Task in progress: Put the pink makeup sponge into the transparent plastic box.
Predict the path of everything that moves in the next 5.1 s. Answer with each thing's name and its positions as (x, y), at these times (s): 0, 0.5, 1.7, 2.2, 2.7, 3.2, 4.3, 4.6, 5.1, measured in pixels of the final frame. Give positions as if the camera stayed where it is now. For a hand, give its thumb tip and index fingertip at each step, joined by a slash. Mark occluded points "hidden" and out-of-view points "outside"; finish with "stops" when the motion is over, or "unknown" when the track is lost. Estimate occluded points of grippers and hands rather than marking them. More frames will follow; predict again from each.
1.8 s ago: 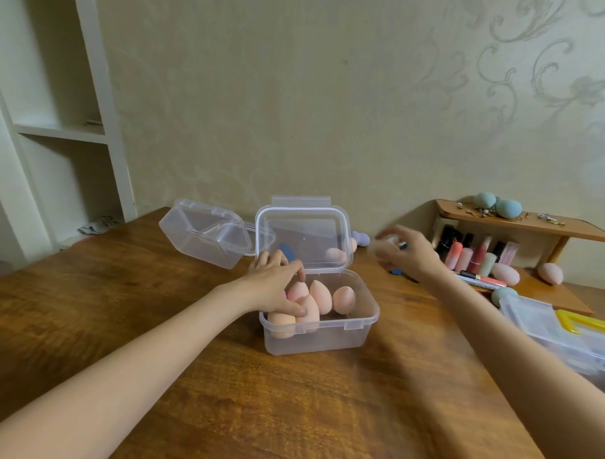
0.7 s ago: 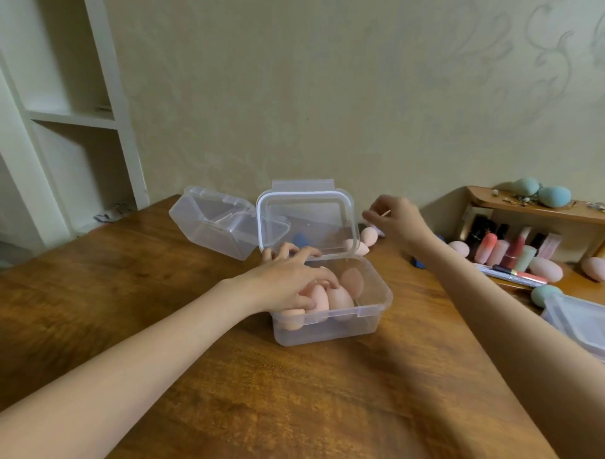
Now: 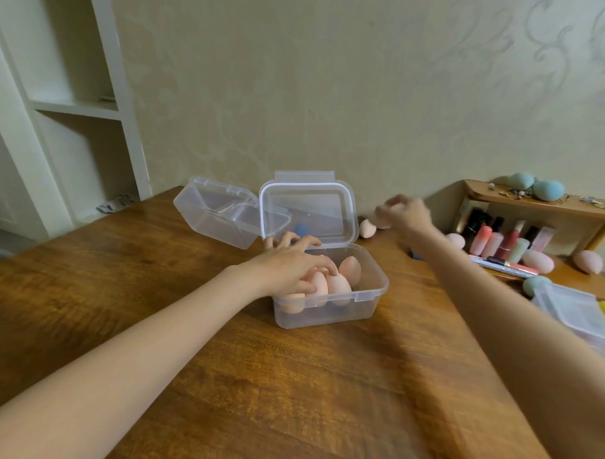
pink makeup sponge: (381, 218) (360, 281) (414, 297) stops
pink makeup sponge: (367, 228) (367, 228) (373, 231) (367, 259) (349, 279) (340, 281) (344, 302) stops
pink makeup sponge: (455, 241) (455, 241) (455, 241) (455, 241) (455, 241) (455, 241) (455, 241) (452, 239) (437, 210)
left hand: (316, 283)/(339, 268) (315, 282)/(336, 266) (322, 280)/(338, 270) (362, 283)/(370, 254) (335, 281)/(347, 273) (341, 266)/(338, 264) (353, 270)/(358, 262) (352, 270)/(359, 265) (349, 270)/(365, 266)
right hand: (381, 200)/(380, 204) (357, 283)/(343, 271) (369, 231)/(372, 229) (369, 260)/(363, 266) (353, 267)/(343, 278) (341, 283)/(349, 289) (466, 238)/(455, 222) (454, 246)/(449, 233) (431, 206)/(438, 209)

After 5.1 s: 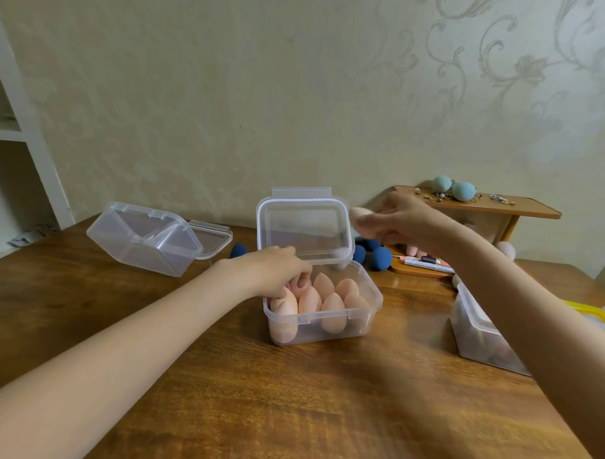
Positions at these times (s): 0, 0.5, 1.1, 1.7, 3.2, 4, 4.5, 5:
pink makeup sponge: (363, 221) (326, 280) (313, 304) (310, 315) (315, 320) stops
pink makeup sponge: (462, 257) (462, 257) (462, 257) (462, 257) (465, 257) (348, 288) (332, 295) (331, 292)
left hand: (286, 288)/(303, 282) (306, 300)/(306, 284) (297, 296)/(313, 279) (301, 275)/(307, 271) (377, 267)/(388, 273) (341, 300)/(342, 296) (331, 285)/(328, 289) (328, 293)/(325, 287)
right hand: (357, 217)/(365, 219) (316, 261)/(313, 286) (312, 306)/(308, 300) (310, 309)/(309, 304) (464, 256)/(460, 252) (349, 285)/(338, 280) (325, 303)/(328, 293) (330, 304)/(329, 288)

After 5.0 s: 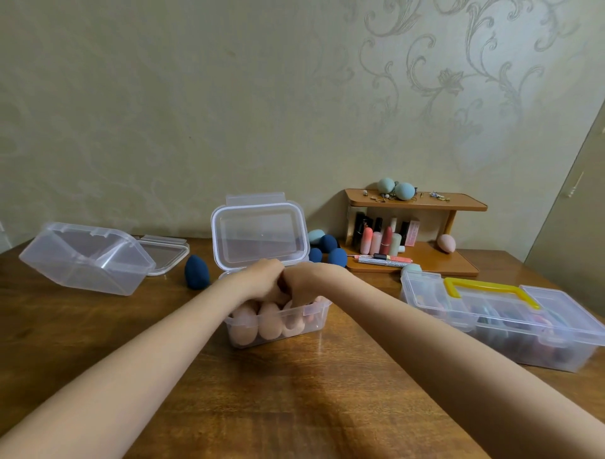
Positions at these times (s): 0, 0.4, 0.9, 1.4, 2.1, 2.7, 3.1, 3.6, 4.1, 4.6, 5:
clear plastic box with hinged lid: (273, 302) (273, 302) (273, 302) (273, 302) (273, 302) (273, 302) (273, 302) (273, 302) (264, 298) (264, 313) (286, 289)
pink makeup sponge: (446, 243) (446, 243) (446, 243) (447, 240) (434, 219) (318, 289) (312, 299) (295, 283) (295, 283) hidden hidden
left hand: (283, 296)/(281, 291) (322, 244)/(330, 248) (428, 286)/(424, 266) (425, 288)/(417, 274) (421, 276)/(415, 262) (305, 303)/(307, 299) (300, 298)/(302, 294) (257, 271)/(268, 264) (208, 267)/(214, 230) (248, 330)/(236, 297) (267, 292)/(260, 264)
right hand: (286, 307)/(285, 292) (326, 254)/(329, 264) (469, 254)/(457, 252) (448, 262)/(441, 251) (418, 220)/(429, 212) (322, 287)/(311, 279) (304, 299)/(307, 293) (303, 256)/(306, 256) (315, 251)/(297, 226) (291, 324)/(294, 286) (308, 301)/(317, 261)

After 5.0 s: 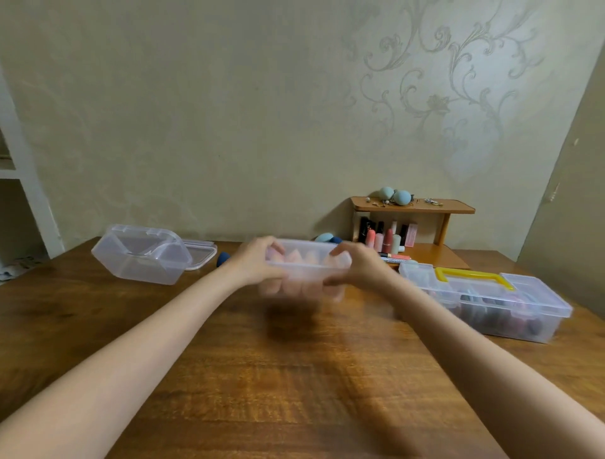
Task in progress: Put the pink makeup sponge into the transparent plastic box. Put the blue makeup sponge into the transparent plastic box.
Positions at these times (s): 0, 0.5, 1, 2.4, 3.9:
clear plastic box with hinged lid: (304, 270) (436, 253) (478, 255) (447, 253) (447, 253)
clear plastic box with hinged lid: (144, 255) (144, 255) (144, 255) (262, 280) (276, 283)
blue makeup sponge: (223, 259) (223, 259) (223, 259) (312, 246) (247, 287)
left hand: (290, 274)/(283, 253) (430, 263)/(412, 233) (412, 280)/(397, 249) (307, 267)/(304, 272) (251, 284)/(248, 257)
right hand: (322, 280)/(328, 251) (458, 271)/(461, 234) (429, 264)/(410, 228) (302, 249)/(304, 240) (278, 237)/(288, 248)

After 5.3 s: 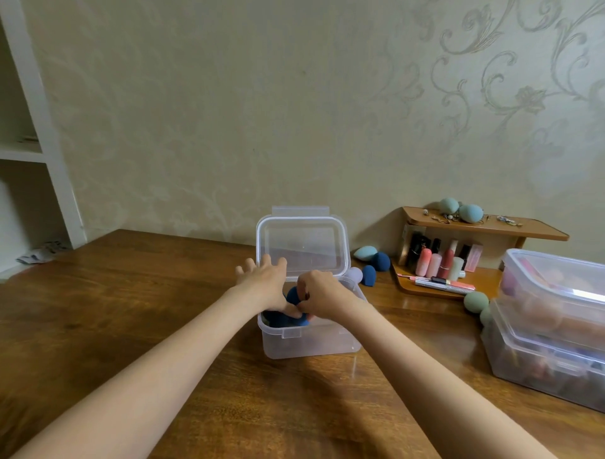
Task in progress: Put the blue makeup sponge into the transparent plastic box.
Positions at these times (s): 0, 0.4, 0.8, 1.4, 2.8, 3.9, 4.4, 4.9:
dark blue makeup sponge: (380, 261) (382, 262) (374, 237) (323, 302) stops
small blue makeup sponge: (369, 275) (369, 275) (369, 275) (369, 275) (352, 266) (340, 301) stops
lavender makeup sponge: (353, 276) (353, 276) (353, 276) (353, 276) (353, 276) (353, 276) (363, 238) (332, 265)
left hand: (302, 309)/(283, 272) (300, 304)/(283, 270) (298, 303)/(284, 272) (303, 297)/(290, 263) (326, 300)/(312, 270) (325, 300)/(313, 270) (326, 297)/(314, 266) (314, 299)/(310, 270)
right hand: (302, 305)/(299, 301) (382, 256)/(369, 250) (370, 238)/(368, 229) (319, 296)/(326, 294) (351, 273)/(349, 256) (368, 261)/(364, 254) (356, 237)/(359, 239) (331, 268)/(326, 273)

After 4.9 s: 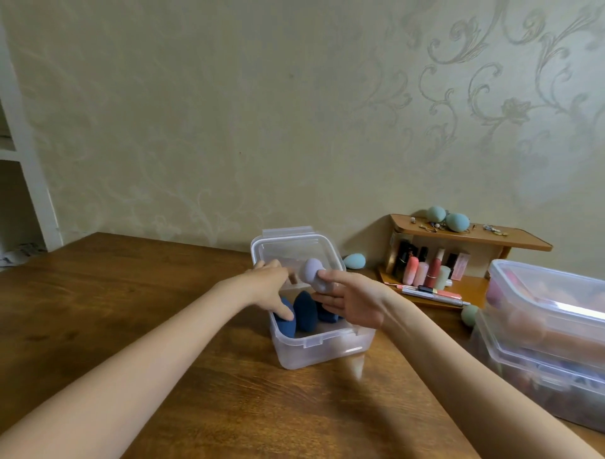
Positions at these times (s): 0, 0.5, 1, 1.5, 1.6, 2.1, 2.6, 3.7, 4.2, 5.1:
blue makeup sponge: (285, 319) (284, 304) (287, 297) (343, 309) stops
lavender makeup sponge: (316, 274) (297, 312) (290, 312) (292, 312) (293, 313) (306, 322) (317, 322) (321, 324) (322, 335) (322, 335)
pale green makeup sponge: (471, 315) (471, 315) (471, 315) (471, 315) (471, 315) (471, 315) (511, 324) (353, 325) (348, 330) (350, 332)
left hand: (297, 308)/(295, 278) (296, 296)/(302, 276) (297, 306)/(310, 281) (299, 307)/(312, 282) (300, 308)/(313, 282) (319, 313)/(328, 287) (329, 311)/(339, 287) (339, 319)/(341, 293) (346, 319)/(336, 292) (347, 318)/(339, 291)
right hand: (314, 278)/(310, 282) (298, 321)/(296, 302) (289, 315)/(301, 309) (398, 294)/(400, 286) (427, 313)/(427, 303) (508, 346)/(505, 346) (502, 338)/(496, 332) (348, 321)/(341, 314) (470, 286)/(469, 287) (518, 364)/(527, 346)

